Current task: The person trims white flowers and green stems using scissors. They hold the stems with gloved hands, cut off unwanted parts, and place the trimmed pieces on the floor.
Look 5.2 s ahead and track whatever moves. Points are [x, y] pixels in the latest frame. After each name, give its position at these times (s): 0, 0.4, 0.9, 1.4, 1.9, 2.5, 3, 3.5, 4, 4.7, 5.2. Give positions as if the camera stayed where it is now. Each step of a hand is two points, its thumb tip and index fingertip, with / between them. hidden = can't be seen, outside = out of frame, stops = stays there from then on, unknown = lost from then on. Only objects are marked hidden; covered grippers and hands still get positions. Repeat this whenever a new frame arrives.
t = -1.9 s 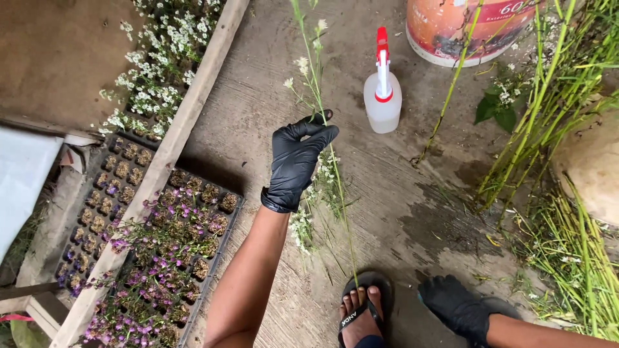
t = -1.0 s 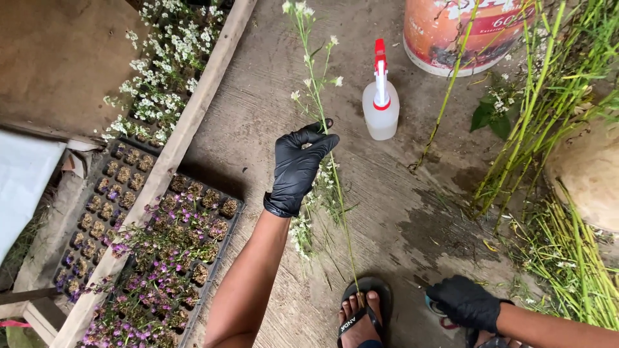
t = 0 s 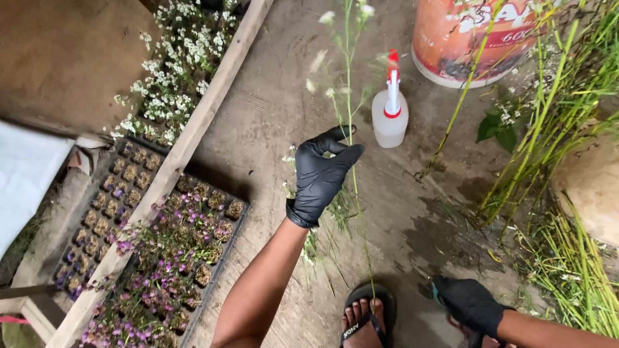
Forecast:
blue-handled scissors: [436, 293] [439, 285] [456, 267] [483, 238] [455, 247] [456, 240] [476, 225] [491, 198] [490, 199] [495, 165] [489, 165]
long green flower stem: [352, 159] [346, 161] [330, 171] [383, 185] [406, 196] [414, 197] stops
left hand: [360, 147]/[355, 154] [354, 152]/[347, 159] [342, 175]/[328, 184] [391, 196]/[378, 199] [416, 206]/[398, 202] [420, 203]/[408, 202] [422, 201]/[408, 203] [422, 200]/[413, 204] [418, 197]/[412, 204] stops
right hand: [433, 284]/[445, 305] [438, 290]/[438, 284] [455, 274]/[449, 267] [478, 236]/[472, 246] [466, 250]/[440, 237] [463, 236]/[436, 243] [483, 223]/[459, 239] [497, 193]/[481, 217] [499, 194]/[476, 218] [497, 182]/[501, 152] [490, 179]/[486, 143]

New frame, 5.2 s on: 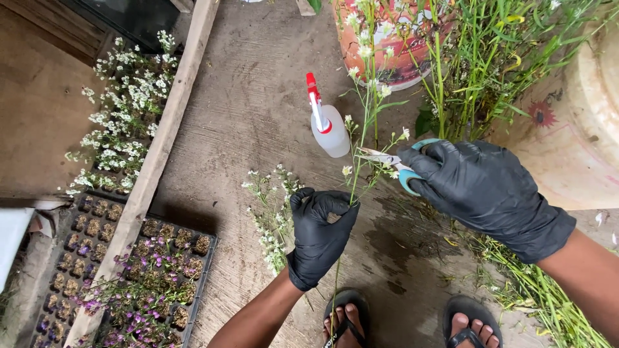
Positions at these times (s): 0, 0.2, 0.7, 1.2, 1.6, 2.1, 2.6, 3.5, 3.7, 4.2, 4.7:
blue-handled scissors: [404, 164] [401, 168] [396, 173] [395, 200] [391, 208] [396, 205] [400, 204] [413, 182] [429, 193] [458, 201] [436, 232]
long green flower stem: [351, 201] [345, 203] [333, 207] [332, 200] [335, 202] [336, 202] [338, 205] [336, 215] [338, 215] [326, 223] [323, 215]
left hand: [355, 203]/[348, 213] [348, 203]/[341, 216] [335, 207]/[330, 219] [339, 203]/[331, 206] [341, 206]/[332, 207] [344, 209]/[335, 204] [344, 211]/[331, 195] [342, 219]/[335, 213] [342, 220]/[335, 214] [319, 226]/[324, 223] [313, 217]/[320, 213]
right hand: [409, 176]/[397, 146] [406, 177]/[395, 151] [409, 179]/[391, 161] [404, 216]/[392, 179] [396, 220]/[386, 193] [402, 218]/[394, 191] [404, 215]/[396, 190] [419, 199]/[404, 168] [439, 203]/[413, 185] [487, 203]/[462, 174] [444, 237]/[416, 222]

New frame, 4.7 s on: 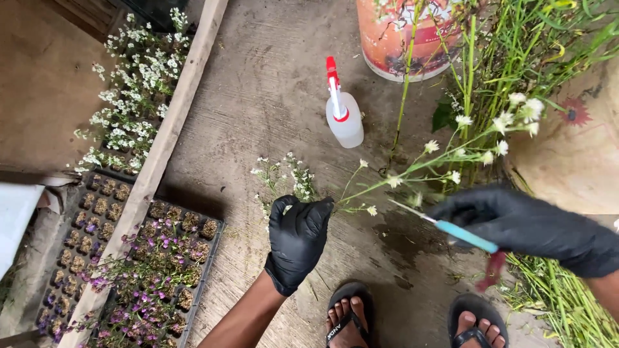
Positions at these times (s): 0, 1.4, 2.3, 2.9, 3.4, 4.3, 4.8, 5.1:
blue-handled scissors: [450, 228] [406, 217] [391, 240] [373, 271] [371, 270] [408, 290] stops
long green flower stem: [335, 205] [342, 202] [340, 230] [333, 271] [327, 273] [298, 238] [304, 232] [303, 231]
left hand: [325, 207]/[332, 203] [333, 206]/[335, 203] [330, 234]/[335, 231] [331, 280]/[330, 283] [329, 281]/[327, 276] [301, 230]/[290, 222] [301, 209]/[296, 202] [300, 207]/[296, 200]
right hand: [459, 234]/[429, 217] [398, 223]/[391, 200] [385, 242]/[378, 228] [367, 271]/[364, 267] [366, 267]/[365, 262] [410, 300]/[401, 290] [421, 288]/[407, 278] [413, 293]/[403, 283]

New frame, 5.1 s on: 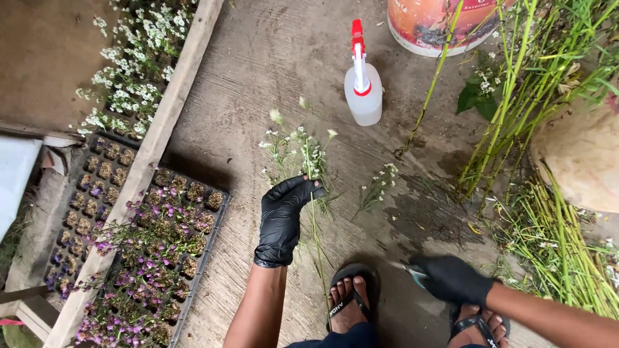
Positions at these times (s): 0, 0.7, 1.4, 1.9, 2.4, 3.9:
blue-handled scissors: [415, 273] [387, 229] [369, 223] [371, 224] [370, 225] [364, 228]
long green flower stem: [314, 211] [321, 214] [332, 213] [334, 216] [335, 219] [325, 215]
left hand: [312, 185]/[308, 178] [334, 191]/[326, 178] [337, 170]/[329, 163] [333, 173]/[329, 160] [340, 172]/[333, 164] [334, 169]/[326, 163]
right hand: [419, 278]/[409, 268] [385, 240]/[377, 221] [363, 234]/[357, 209] [369, 235]/[360, 212] [365, 235]/[359, 213] [362, 233]/[354, 215]

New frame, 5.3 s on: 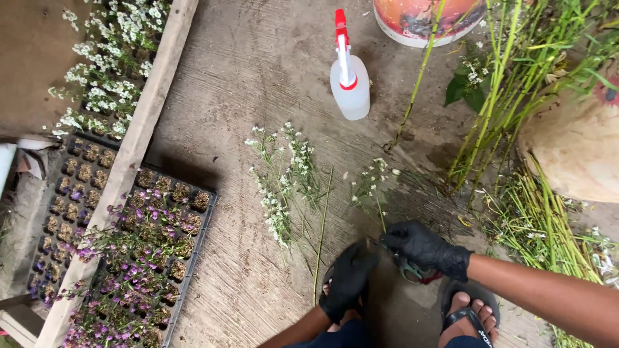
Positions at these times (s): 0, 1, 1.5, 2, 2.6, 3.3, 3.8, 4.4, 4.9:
long green flower stem: [322, 235] [322, 235] [322, 235] [322, 235] [325, 207] [340, 193] [358, 217] [360, 200] [365, 194]
white flower sprig: [370, 184] [381, 170] [289, 197] hidden hidden hidden hidden hidden hidden
left hand: [371, 250]/[374, 246] [376, 290]/[378, 283] [368, 287]/[372, 280] [353, 227]/[340, 211] [329, 240]/[318, 230] [338, 219]/[337, 220] [367, 233]/[373, 229] [324, 218]/[322, 228] [321, 214]/[322, 222]
right hand: [379, 237]/[390, 252] [383, 197]/[378, 197] [346, 228]/[325, 225] [412, 254]/[416, 250] [410, 274]/[401, 259] [365, 268]/[360, 239] [375, 243]/[375, 236] [376, 231]/[378, 223] [371, 231]/[375, 218]

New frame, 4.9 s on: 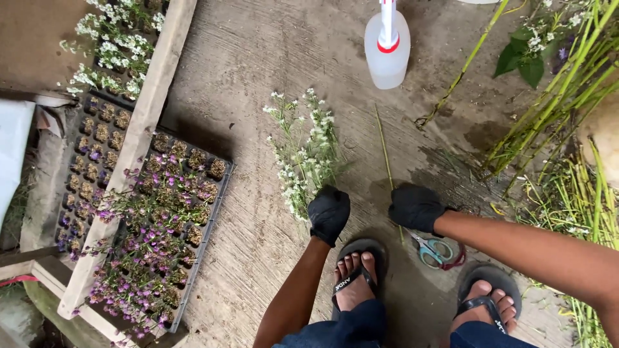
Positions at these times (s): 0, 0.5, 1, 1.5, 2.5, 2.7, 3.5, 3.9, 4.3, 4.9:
long green flower stem: [389, 174] [421, 194] [476, 211] hidden hidden hidden hidden hidden hidden hidden
small bunch of white flower sprigs: [324, 162] [306, 142] [311, 126] [286, 133] [299, 130] [261, 135] [295, 148] hidden hidden hidden
tiny white blossom cluster: hidden hidden hidden [364, 140] [364, 140] [364, 140] [365, 128] [339, 175] [316, 179] [316, 179]
left hand: [339, 191]/[338, 200] [321, 194]/[327, 193] [321, 198]/[332, 212] [305, 214]/[323, 228] [308, 205]/[327, 219] [293, 183]/[307, 194] [337, 213]/[319, 194] [366, 242]/[355, 216] [382, 257]/[379, 230] [404, 226]/[401, 203]
right hand: [389, 210]/[394, 198] [461, 230]/[459, 226] [533, 264]/[544, 254] [411, 189]/[415, 187] [356, 180]/[352, 162] [398, 143]/[400, 129] [382, 107]/[376, 108] [347, 173]/[344, 168] [400, 204]/[395, 204] [431, 241]/[433, 236]

